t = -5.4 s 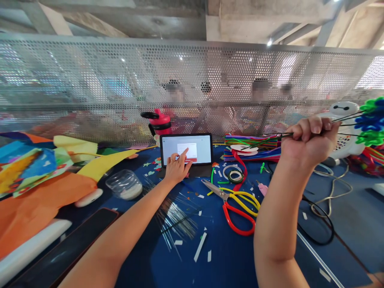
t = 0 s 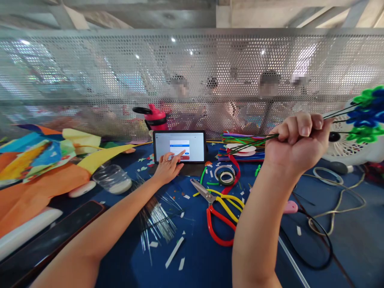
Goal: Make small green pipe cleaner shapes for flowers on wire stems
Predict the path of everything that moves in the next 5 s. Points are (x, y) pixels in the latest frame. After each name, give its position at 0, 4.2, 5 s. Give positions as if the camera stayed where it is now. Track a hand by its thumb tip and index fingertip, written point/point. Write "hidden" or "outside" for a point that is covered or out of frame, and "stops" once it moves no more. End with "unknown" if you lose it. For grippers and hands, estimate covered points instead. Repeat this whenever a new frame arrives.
bunch of blue and green pipe cleaner flowers on wire stems: (341, 120) (224, 73) (156, 108)
right hand: (330, 118)/(318, 129) (213, 102)/(214, 124) (154, 127)/(166, 147)

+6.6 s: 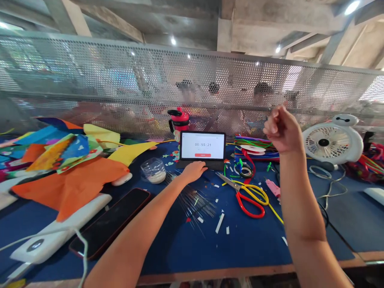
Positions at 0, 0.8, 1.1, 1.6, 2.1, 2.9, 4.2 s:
left hand: (207, 168)/(205, 169) (174, 130)/(184, 138) (238, 184)/(237, 190) outside outside outside outside
right hand: (282, 107)/(276, 120) (291, 173)/(295, 190) (286, 198)/(291, 207) (255, 191)/(262, 199) (260, 179)/(262, 180) (254, 187)/(257, 190) (256, 189)/(256, 188)

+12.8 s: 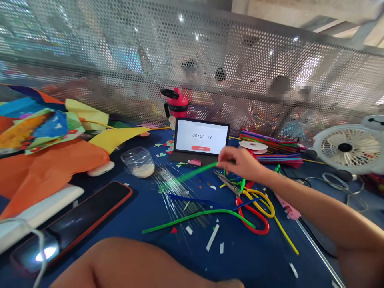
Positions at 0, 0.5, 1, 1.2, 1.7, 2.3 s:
long green pipe cleaner: (191, 174) (162, 213) (170, 220) (173, 206) (175, 198) (157, 237)
right hand: (218, 164)/(222, 164) (208, 187)/(205, 188) (213, 198)/(213, 202) (229, 186)/(227, 191) (218, 189)/(217, 195) (208, 202)/(209, 208)

